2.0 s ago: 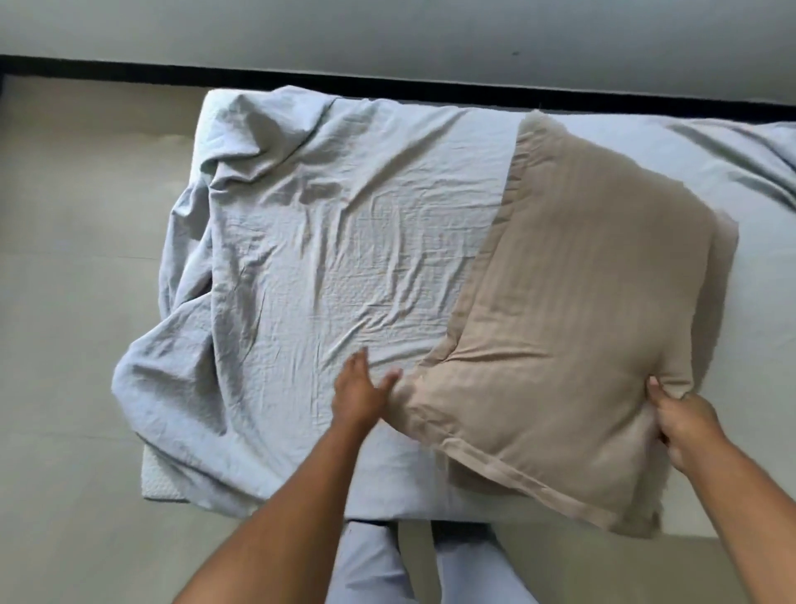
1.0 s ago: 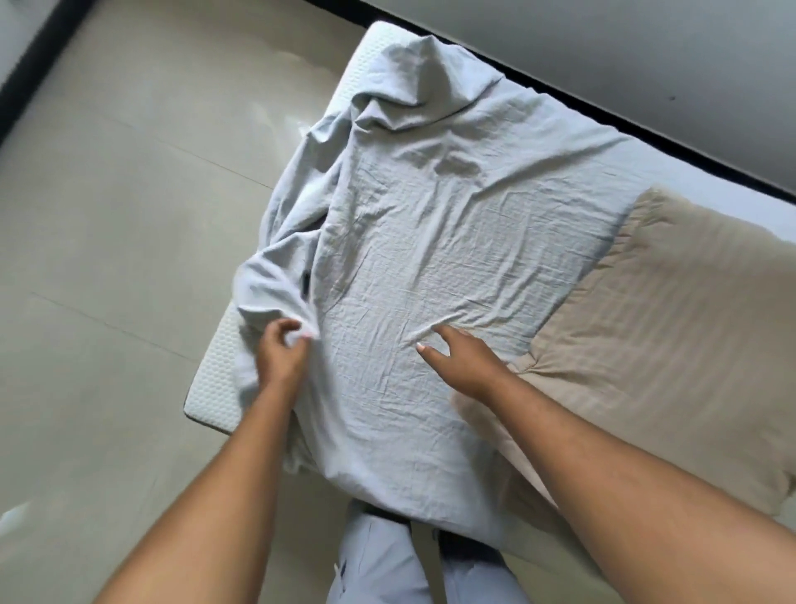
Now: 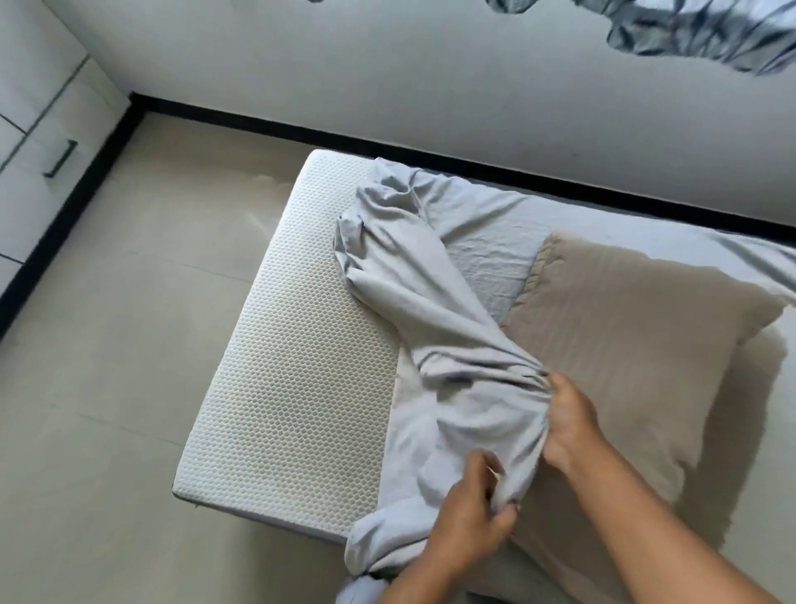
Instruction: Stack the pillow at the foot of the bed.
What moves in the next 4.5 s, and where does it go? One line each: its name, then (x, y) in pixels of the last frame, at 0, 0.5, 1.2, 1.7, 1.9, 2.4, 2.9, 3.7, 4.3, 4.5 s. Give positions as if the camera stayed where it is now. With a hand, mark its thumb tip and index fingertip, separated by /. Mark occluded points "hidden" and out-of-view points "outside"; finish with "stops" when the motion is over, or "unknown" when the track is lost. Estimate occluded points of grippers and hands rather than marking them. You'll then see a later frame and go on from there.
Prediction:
light grey bed sheet: (460, 336) (564, 370) (515, 327) (496, 319) (502, 321) (483, 265) (483, 265) (483, 265) (487, 322) (492, 337)
beige striped pillow: (634, 361) (634, 361) (574, 378) (599, 351) (669, 315) (527, 281) (340, 333) (327, 305) (313, 307) (313, 307)
left hand: (519, 504)/(501, 472) (663, 540)/(658, 520) (505, 464)/(502, 409) (490, 443)/(499, 413) (515, 465)/(520, 439) (382, 386)/(439, 408) (209, 358)/(217, 360) (310, 383)/(280, 352) (390, 423)/(372, 382) (463, 457)/(445, 411)
right hand: (527, 377)/(504, 370) (741, 436)/(694, 416) (623, 429)/(629, 422) (736, 324)/(724, 353) outside (651, 137)/(628, 166) (366, 261)/(370, 271) (332, 372)/(358, 347) (415, 406)/(432, 377) (509, 434)/(536, 418)

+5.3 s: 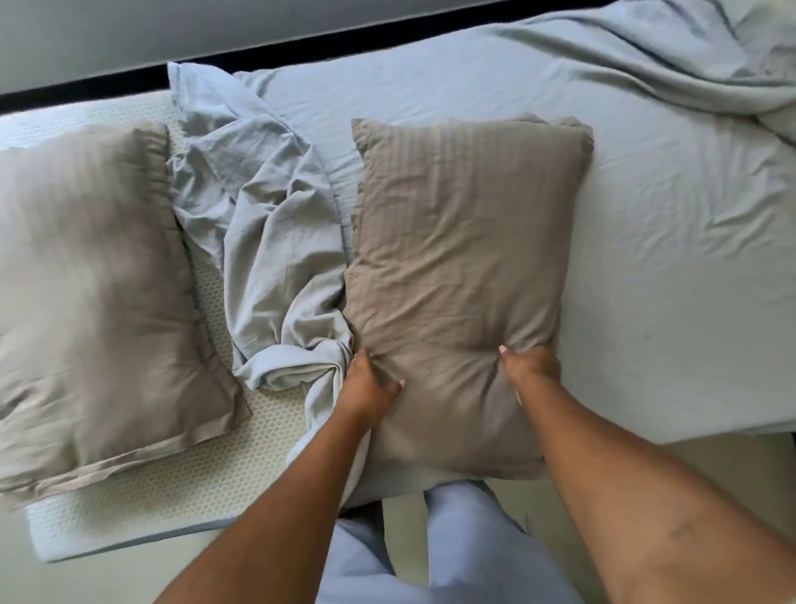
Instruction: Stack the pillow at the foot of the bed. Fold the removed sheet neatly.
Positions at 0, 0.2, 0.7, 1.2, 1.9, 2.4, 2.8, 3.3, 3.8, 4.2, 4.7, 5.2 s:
light grey bed sheet: (634, 249) (634, 249) (634, 249) (634, 249) (634, 249) (413, 255) (426, 263) (459, 251) (472, 256) (468, 264) (484, 288) (565, 219)
taupe pillow: (460, 286) (460, 291) (445, 333) (41, 275) (26, 317) (39, 315) stops
left hand: (404, 382)/(364, 347) (409, 380)/(362, 346) (361, 328)/(349, 332) outside outside (204, 453)/(185, 409) (288, 467)/(275, 434) (346, 444)/(340, 428) (420, 492)/(417, 454) (213, 447)/(318, 427) (143, 391)/(164, 404) (637, 422)/(598, 397)
right hand: (500, 349)/(535, 358) (532, 335)/(541, 349) (541, 101)/(557, 176) outside (81, 394)/(120, 358) (292, 416)/(324, 395) (338, 420)/(355, 418) (358, 405)/(340, 391) (331, 410)/(332, 412) (304, 448)/(289, 460) (366, 499)/(339, 508) (568, 304)/(529, 322)

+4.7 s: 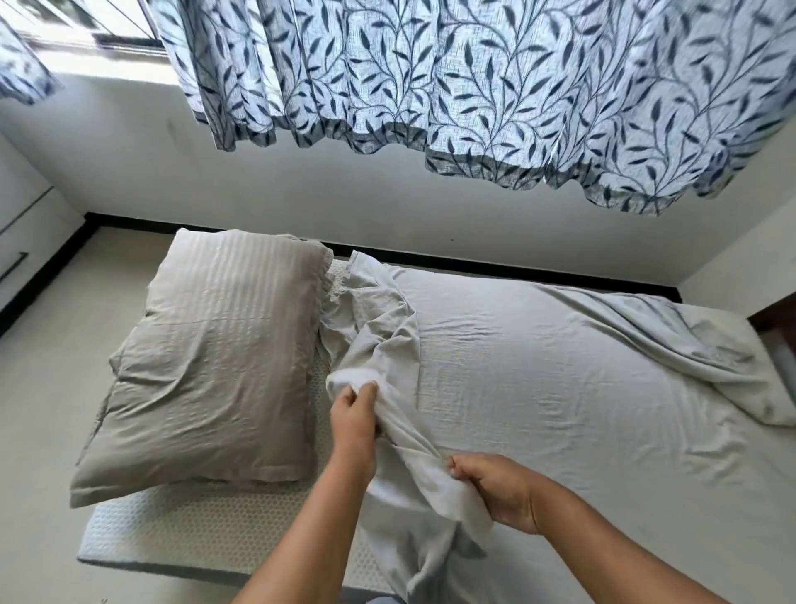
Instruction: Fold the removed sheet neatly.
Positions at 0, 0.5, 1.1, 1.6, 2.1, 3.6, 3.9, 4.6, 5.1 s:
light grey bed sheet: (522, 411) (680, 400) outside outside (755, 465) outside outside outside outside
left hand: (378, 382)/(378, 393) (601, 483)/(583, 472) (631, 449)/(627, 411) (651, 535)/(621, 476) (640, 563)/(622, 552) outside outside outside outside
right hand: (453, 481)/(436, 484) (570, 420)/(548, 428) (636, 425)/(619, 431) (664, 432)/(642, 456) outside/(763, 388) outside outside outside outside

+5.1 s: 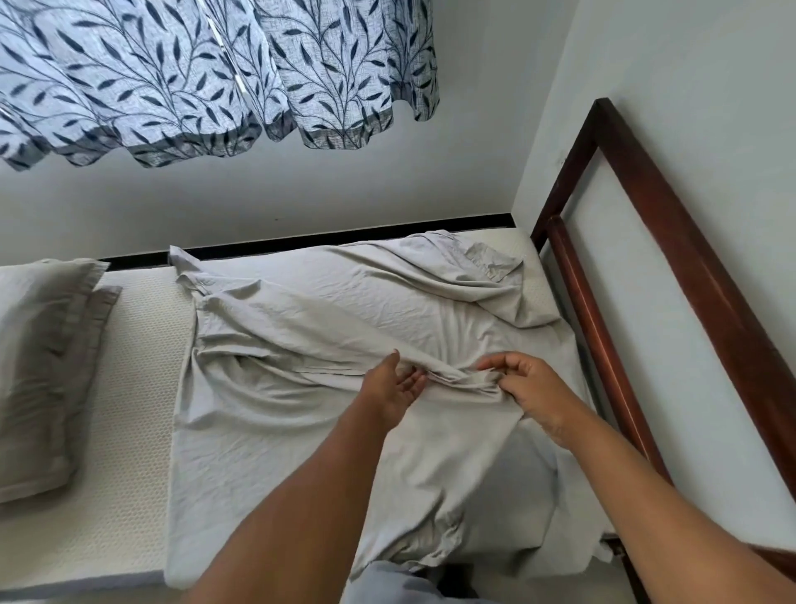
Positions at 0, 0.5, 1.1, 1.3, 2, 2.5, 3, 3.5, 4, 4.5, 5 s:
light grey bed sheet: (398, 423) (376, 395) (432, 388) (438, 387) (390, 328) (448, 305) (401, 310) (420, 356) (440, 365) (448, 378) (462, 372)
left hand: (404, 354)/(406, 364) (349, 323)/(346, 329) (443, 248)/(434, 241) (467, 278)/(454, 268) (453, 296)/(455, 297) (453, 215)/(442, 206) (509, 270)/(503, 256) (521, 424)/(512, 400) (551, 459)/(545, 426) (554, 491)/(554, 456) (571, 504)/(562, 493)
right hand: (500, 385)/(476, 371) (571, 389)/(550, 374) (653, 420)/(645, 401) (614, 408)/(613, 395) (489, 313)/(490, 322) (541, 266)/(540, 287) (557, 291)/(551, 293) (556, 441)/(566, 441) (625, 493)/(635, 504) (569, 506)/(585, 530) (583, 510)/(572, 489)

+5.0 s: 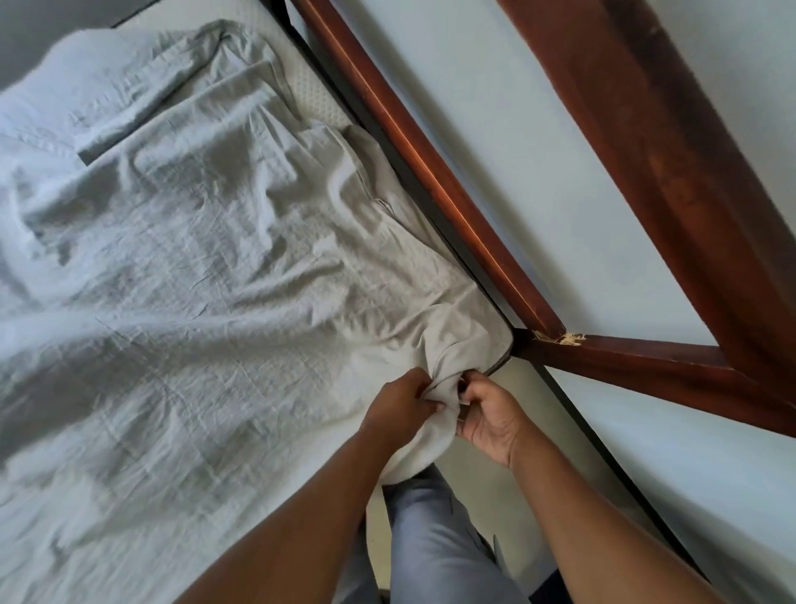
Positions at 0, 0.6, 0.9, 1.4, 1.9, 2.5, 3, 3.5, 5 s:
light grey bed sheet: (224, 311) (207, 333) (205, 347) (229, 378) (251, 361) (273, 352) (317, 379) (317, 375) (251, 333)
left hand: (440, 401)/(427, 390) (435, 422)/(424, 431) (400, 392)/(396, 405) (432, 382)/(439, 403) (455, 384)/(468, 390) (499, 431)/(470, 390) (565, 441)/(557, 431) (601, 501)/(596, 496) (475, 315)/(456, 315)
right hand: (455, 396)/(438, 374) (465, 402)/(450, 398) (517, 400)/(503, 400) (556, 395)/(541, 407) (490, 426)/(475, 412) (560, 391)/(533, 408) (594, 389)/(560, 415) (583, 430)/(571, 414) (507, 448)/(490, 425)

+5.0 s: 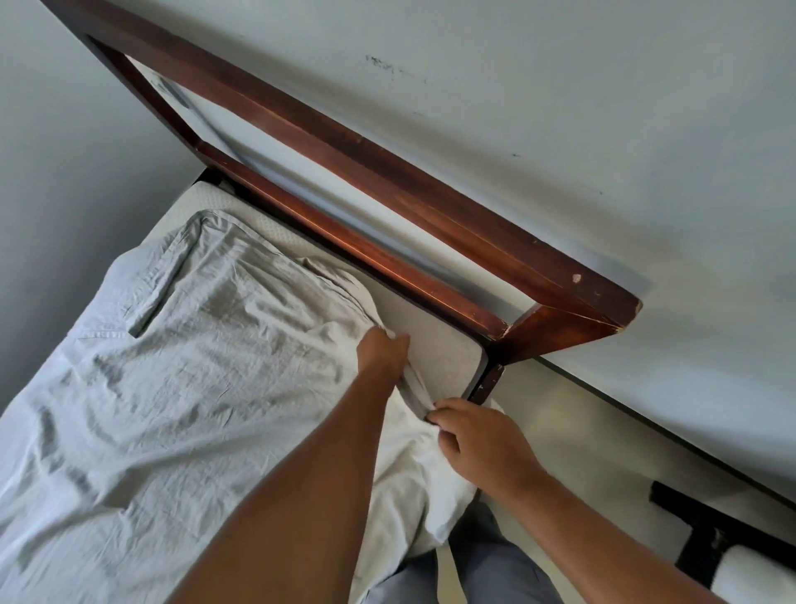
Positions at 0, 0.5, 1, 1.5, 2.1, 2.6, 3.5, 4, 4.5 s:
light grey bed sheet: (224, 399) (238, 386) (197, 403) (149, 410) (144, 373) (128, 361) (110, 384) (106, 402) (103, 432)
left hand: (402, 336)/(393, 342) (393, 297)/(383, 284) (363, 324)/(363, 322) (272, 319)/(279, 321) (262, 286)/(261, 283) (252, 268)/(249, 258) (178, 273)/(159, 289) (179, 308)/(175, 294) (143, 339)/(178, 329)
right hand: (439, 427)/(425, 415) (485, 392)/(489, 366) (384, 329)/(387, 341) (312, 306)/(293, 287) (256, 302)/(270, 305) (223, 220)/(215, 222) (198, 309)/(186, 317) (168, 270)/(174, 287) (157, 337)/(155, 330)

